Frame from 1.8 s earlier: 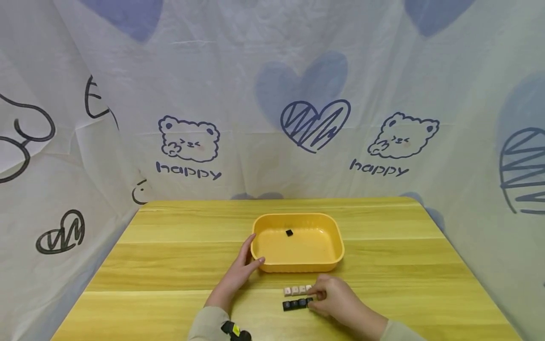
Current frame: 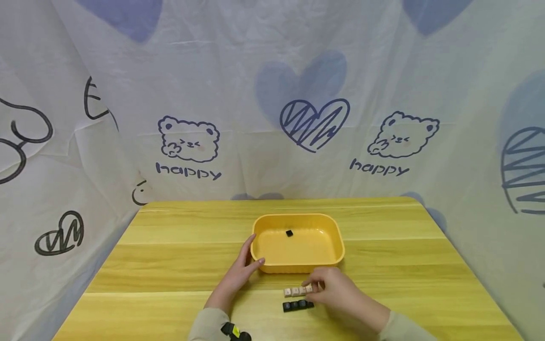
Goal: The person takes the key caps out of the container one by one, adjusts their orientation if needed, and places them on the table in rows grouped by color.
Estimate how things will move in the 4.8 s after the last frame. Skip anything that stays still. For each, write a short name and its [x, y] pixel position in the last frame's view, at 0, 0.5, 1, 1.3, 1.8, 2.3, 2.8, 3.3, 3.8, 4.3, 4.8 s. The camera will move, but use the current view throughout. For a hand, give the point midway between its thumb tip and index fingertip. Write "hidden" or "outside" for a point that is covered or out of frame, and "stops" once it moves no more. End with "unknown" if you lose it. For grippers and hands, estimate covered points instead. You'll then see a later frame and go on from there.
black key cap: [290, 233] [290, 233] [290, 233] [290, 233] [290, 235] [299, 244] [306, 246] [316, 247] [324, 254] [321, 275] [325, 296]
right hand: [300, 286] [293, 251] [284, 236] [285, 234] [282, 237] [293, 243] [301, 247] [311, 245] [318, 251] [316, 269] [319, 290]

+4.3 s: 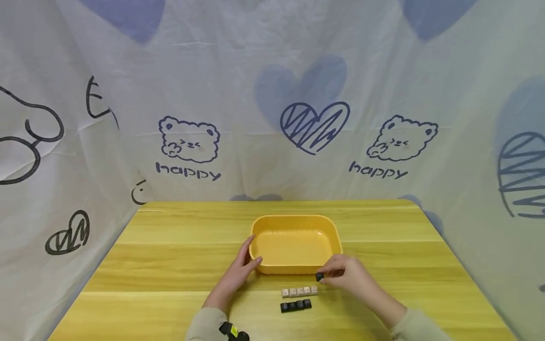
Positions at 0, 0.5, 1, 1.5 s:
black key cap: [319, 277] [323, 297] [319, 303] [316, 302]
right hand: [314, 270] [317, 292] [314, 298] [311, 297]

